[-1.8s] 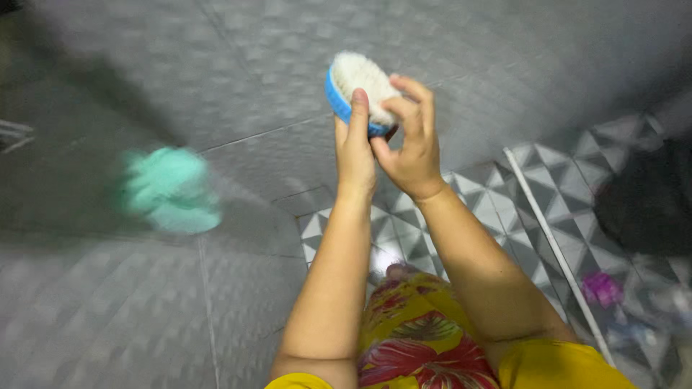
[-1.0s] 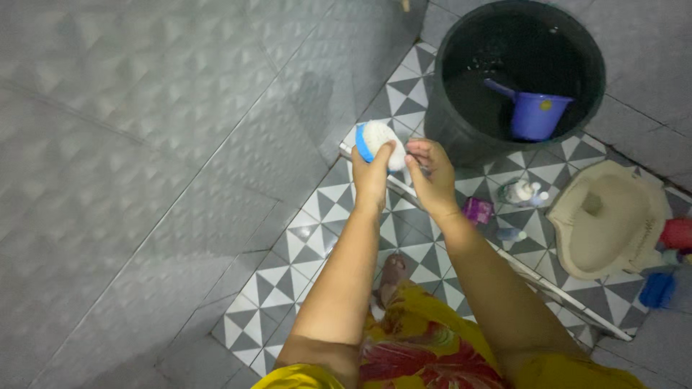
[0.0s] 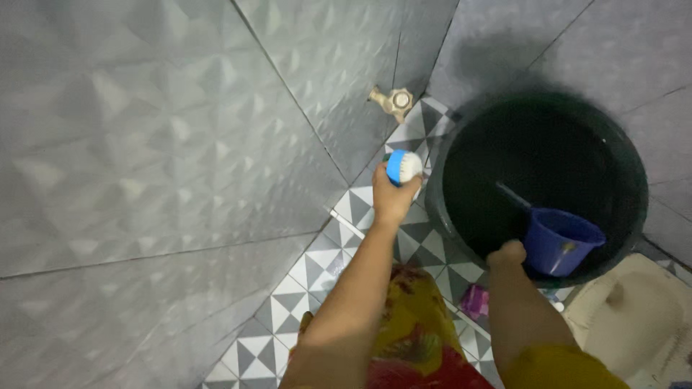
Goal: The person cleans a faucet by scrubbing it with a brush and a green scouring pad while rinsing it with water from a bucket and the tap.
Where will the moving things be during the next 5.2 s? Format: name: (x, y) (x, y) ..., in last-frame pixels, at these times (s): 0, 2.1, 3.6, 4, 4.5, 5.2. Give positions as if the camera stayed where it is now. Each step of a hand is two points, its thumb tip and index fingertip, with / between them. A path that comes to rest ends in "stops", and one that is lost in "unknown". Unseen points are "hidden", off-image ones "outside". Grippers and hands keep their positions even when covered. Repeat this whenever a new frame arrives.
blue scrub brush with white bristles: (403, 169) (396, 205) (395, 189) (408, 177) (404, 186) (408, 187)
left hand: (418, 177)/(394, 167) (399, 203)/(386, 179) (397, 207)/(394, 151) (408, 196)/(399, 137) (406, 195)/(397, 139) (408, 201)/(405, 146)
right hand: (503, 209)/(486, 210) (440, 196)/(433, 188) (403, 140)/(397, 135) (411, 133)/(407, 133) (408, 144)/(401, 136) (417, 153)/(403, 142)

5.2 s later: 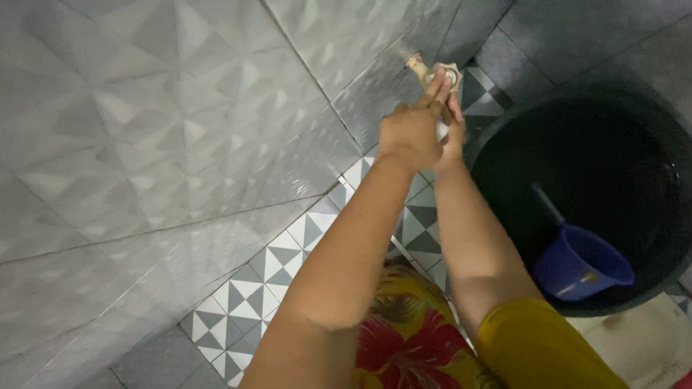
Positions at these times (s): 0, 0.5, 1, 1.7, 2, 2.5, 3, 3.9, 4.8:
blue scrub brush with white bristles: (440, 131) (442, 135) (423, 144) (391, 188) (383, 203) (376, 202) stops
green scouring pad: hidden hidden (431, 111) (417, 77) (409, 67) (418, 86) (428, 115) (411, 106) (423, 105)
left hand: (437, 147)/(447, 82) (441, 150)/(451, 81) (430, 165)/(414, 102) (403, 192)/(375, 159) (394, 207)/(369, 175) (387, 208)/(365, 175) stops
right hand: (454, 99)/(441, 85) (454, 83)/(436, 77) (449, 99)/(444, 90) (428, 83)/(437, 81) (423, 88)/(429, 92) (428, 59)/(436, 63) (442, 103)/(433, 101) (408, 107)/(418, 108) (417, 110)/(427, 96)

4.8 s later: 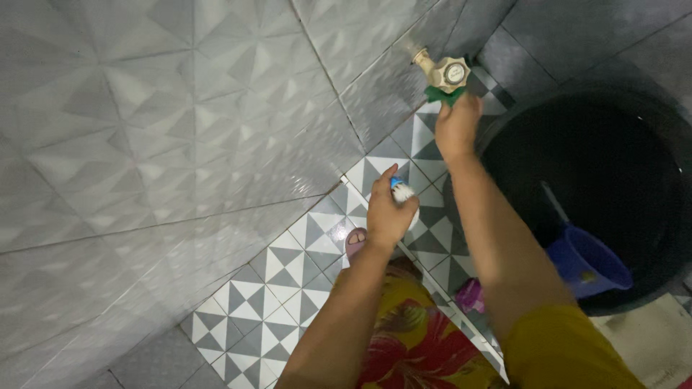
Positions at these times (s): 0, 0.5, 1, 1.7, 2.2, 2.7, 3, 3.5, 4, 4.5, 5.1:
blue scrub brush with white bristles: (403, 196) (400, 195) (401, 197) (399, 199) (395, 193) (390, 197) (396, 195) (403, 195) (403, 203) (409, 202) (410, 210)
green scouring pad: (444, 95) (473, 92) (476, 77) (446, 65) (442, 74) (436, 83) (446, 80) (447, 112) (444, 99) (444, 98) (440, 93)
left hand: (414, 198)/(393, 165) (410, 196)/(391, 164) (410, 194)/(391, 161) (408, 196)/(388, 163) (407, 194)/(386, 160) (401, 199)/(380, 167) (406, 196)/(386, 163) (412, 192)/(393, 159) (412, 199)/(395, 167) (414, 190)/(392, 169) (416, 193)/(395, 180)
right hand: (438, 101)/(448, 85) (453, 104)/(453, 97) (450, 90)/(461, 76) (438, 84)/(450, 55) (417, 96)/(424, 66) (418, 112)/(421, 89) (427, 104)/(426, 75) (458, 134)/(454, 115) (440, 98)/(452, 92) (432, 98)/(447, 98) (428, 91)/(453, 103)

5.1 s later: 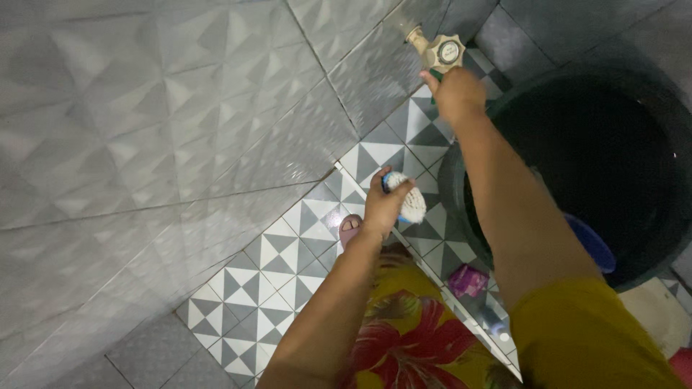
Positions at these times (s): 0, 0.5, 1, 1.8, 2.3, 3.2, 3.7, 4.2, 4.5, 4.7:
blue scrub brush with white bristles: (404, 197) (386, 191) (389, 179) (390, 209) (389, 206) (390, 205) (390, 205) (390, 205) (389, 202) (394, 200)
green scouring pad: (437, 76) (436, 61) (407, 63) (422, 54) (441, 47) (448, 83) (446, 89) (450, 79) (445, 82) (442, 77)
left hand: (410, 180)/(390, 167) (387, 170)/(372, 163) (382, 162)/(377, 154) (389, 188)/(383, 180) (387, 186)/(383, 179) (388, 183)/(380, 176) (388, 186)/(379, 181) (389, 184)/(381, 178) (388, 183)/(380, 176) (395, 181)/(386, 174)
right hand: (424, 74)/(450, 86) (445, 74)/(465, 43) (411, 84)/(415, 49) (419, 68)/(433, 29) (427, 75)/(443, 34) (460, 70)/(450, 77) (452, 88)/(449, 89) (451, 83)/(449, 84) (454, 71)/(448, 69) (441, 84)/(452, 69)

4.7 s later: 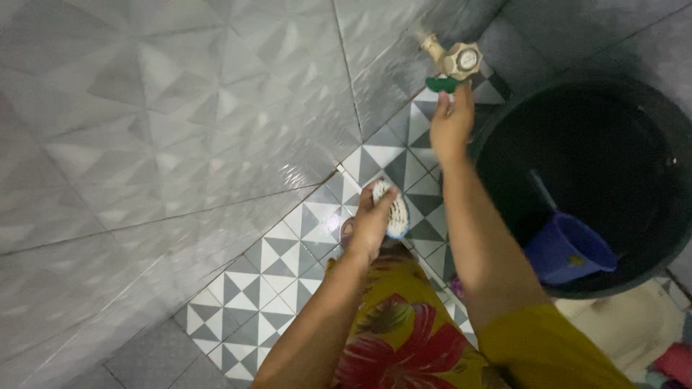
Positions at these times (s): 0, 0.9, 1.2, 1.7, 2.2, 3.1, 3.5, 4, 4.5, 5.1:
blue scrub brush with white bristles: (390, 209) (392, 208) (390, 209) (374, 213) (381, 218) (381, 216) (380, 220) (379, 220) (375, 222) (375, 224)
green scouring pad: (442, 84) (474, 62) (403, 55) (419, 85) (434, 110) (437, 97) (435, 88) (438, 80) (435, 79) (441, 81)
left hand: (392, 190)/(383, 180) (394, 188)/(387, 180) (391, 191)/(384, 180) (375, 195)/(368, 184) (384, 198)/(375, 190) (384, 198)/(377, 191) (386, 201)/(370, 194) (382, 202)/(373, 194) (377, 204)/(367, 196) (377, 204)/(367, 197)
right hand: (442, 91)/(453, 76) (472, 81)/(473, 77) (408, 73)/(419, 66) (413, 74)/(421, 56) (432, 110)/(431, 108) (448, 85)/(435, 87) (446, 73)/(438, 76) (428, 74)/(448, 75) (424, 81)/(441, 86) (429, 80)/(443, 87)

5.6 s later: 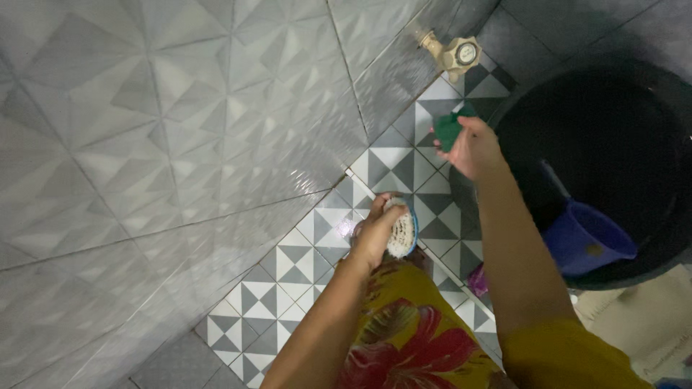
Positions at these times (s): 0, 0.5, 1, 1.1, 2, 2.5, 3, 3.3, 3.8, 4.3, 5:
blue scrub brush with white bristles: (400, 226) (436, 213) (440, 222) (439, 226) (387, 223) (397, 215) (395, 214) (394, 215) (397, 207) (398, 212) (396, 218)
green scouring pad: (452, 128) (474, 160) (451, 167) (452, 170) (451, 108) (451, 92) (452, 78) (437, 80) (438, 56) (446, 65) (468, 54)
left hand: (405, 206)/(402, 193) (443, 197)/(452, 170) (447, 213)/(459, 181) (445, 214)/(460, 184) (390, 208)/(396, 187) (402, 199)/(408, 177) (400, 198)/(404, 175) (401, 200)/(406, 176) (402, 193)/(403, 173) (404, 197)/(406, 175) (403, 201)/(406, 180)
right hand: (459, 120)/(445, 119) (505, 153)/(456, 126) (466, 175)/(460, 168) (466, 178)/(462, 172) (465, 82)/(463, 79) (463, 76)/(461, 69) (462, 69)/(462, 61) (451, 66)/(449, 56) (452, 49)/(446, 40) (459, 58)/(457, 50) (476, 46)/(477, 35)

